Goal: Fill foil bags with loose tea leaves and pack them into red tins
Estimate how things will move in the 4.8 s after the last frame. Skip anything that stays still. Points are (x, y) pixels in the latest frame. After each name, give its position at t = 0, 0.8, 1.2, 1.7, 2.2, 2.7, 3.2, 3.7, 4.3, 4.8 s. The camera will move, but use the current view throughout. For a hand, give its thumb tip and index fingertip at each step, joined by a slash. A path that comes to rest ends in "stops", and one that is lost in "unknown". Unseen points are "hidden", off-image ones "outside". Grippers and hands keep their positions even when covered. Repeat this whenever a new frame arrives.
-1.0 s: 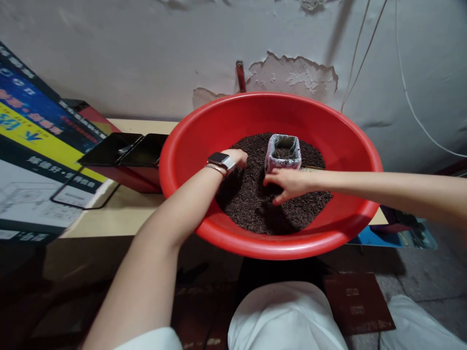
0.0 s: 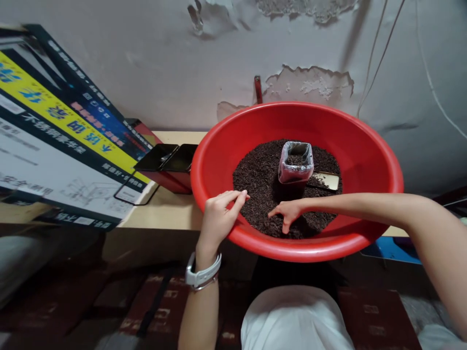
left hand: (245, 193)/(249, 200) (242, 190)/(247, 195) (238, 191)/(245, 195) (245, 192)/(250, 199) (239, 190)/(245, 195) (237, 189)/(243, 192) stops
right hand: (285, 236)/(265, 217) (281, 155)/(277, 147) (245, 169)/(255, 158) (237, 171)/(242, 164) (266, 224)/(252, 210) (286, 214)/(275, 203) (283, 153)/(279, 140) (276, 231)/(244, 205) (271, 219)/(257, 202) (290, 180)/(276, 171)

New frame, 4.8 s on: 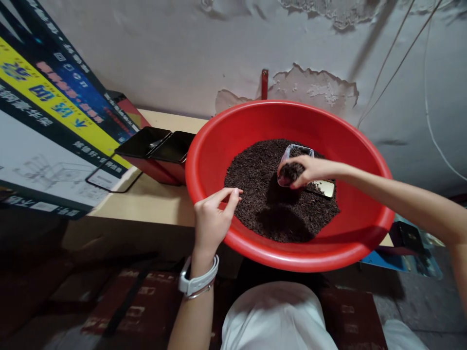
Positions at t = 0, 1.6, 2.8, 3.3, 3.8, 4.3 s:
left hand: (237, 191)/(243, 194) (236, 190)/(242, 193) (243, 193)/(247, 196) (297, 155)/(285, 144) (308, 157)/(305, 150) (305, 167)/(309, 159)
right hand: (292, 187)/(278, 175) (285, 235)/(271, 219) (294, 242)/(286, 230) (289, 236)/(285, 228) (290, 238)/(288, 229) (288, 190)/(281, 180)

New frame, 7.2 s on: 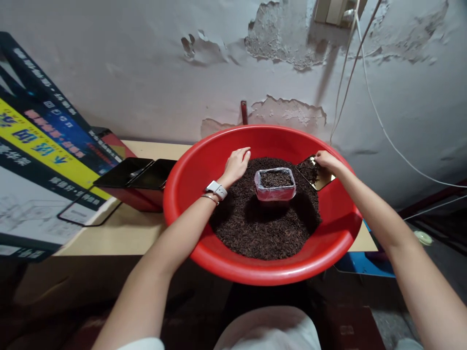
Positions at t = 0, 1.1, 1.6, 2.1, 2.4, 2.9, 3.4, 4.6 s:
clear plastic liner bag: (275, 182) (275, 180) (275, 170) stops
black tin lid with gold inside: (317, 173) (307, 198) stops
left hand: (249, 152)/(250, 149) (263, 175)/(257, 181) (258, 160)/(252, 158) (239, 144)/(239, 146) (256, 171)/(252, 177) (255, 160)/(248, 158) (257, 147)/(246, 154) (267, 196)/(274, 172)
right hand: (314, 158)/(313, 159) (291, 177)/(294, 183) (293, 163)/(292, 162) (292, 158)/(294, 157) (289, 173)/(287, 168) (296, 154)/(297, 156) (299, 156)/(301, 152) (294, 168)/(290, 167)

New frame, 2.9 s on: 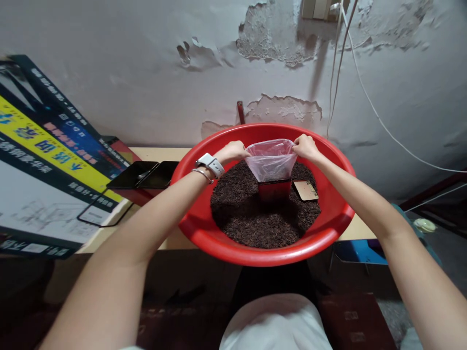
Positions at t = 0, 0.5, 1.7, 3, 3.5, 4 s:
clear plastic liner bag: (271, 160) (273, 159) (270, 161) (268, 162) (275, 176) (280, 176)
left hand: (252, 156)/(244, 154) (253, 144)/(242, 151) (265, 189)/(272, 167) unknown
right hand: (292, 148)/(293, 150) (294, 150)/(296, 146) (289, 161)/(286, 161) (268, 161)/(264, 160) (273, 172)/(270, 170) (279, 169)/(279, 173)

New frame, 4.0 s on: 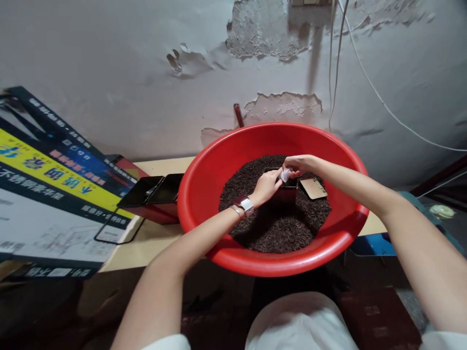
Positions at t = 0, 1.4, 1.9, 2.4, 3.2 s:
black tin lid with gold inside: (313, 188) hidden (295, 151) (279, 178) (279, 178)
left hand: (282, 179)/(285, 169) (289, 174)/(279, 167) (291, 169)/(277, 172) unknown

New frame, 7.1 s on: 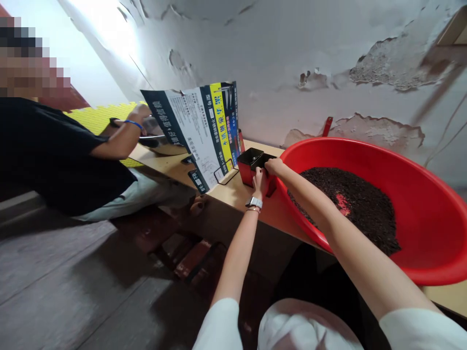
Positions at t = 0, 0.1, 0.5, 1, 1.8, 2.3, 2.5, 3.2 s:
red tea tin: (266, 178) (267, 181) (246, 175) (365, 154) (344, 193) (349, 183) (349, 182) (341, 161)
black tin lid with gold inside: (265, 161) (265, 165) (253, 163) (366, 146) (359, 193) (378, 169) (389, 176) (342, 203)
left hand: (271, 172)/(270, 171) (265, 175)/(268, 174) (265, 188)/(264, 190) (351, 164)/(347, 165) (352, 204)/(350, 207) (342, 183)/(339, 181) (345, 183)/(342, 181) (343, 160)/(336, 159)
right hand: (267, 172)/(267, 171) (267, 171)/(266, 171) (269, 177)/(263, 173) (367, 168)/(362, 161) (349, 200)/(355, 196) (401, 165)/(394, 165) (413, 175)/(404, 176) (357, 213)/(344, 204)

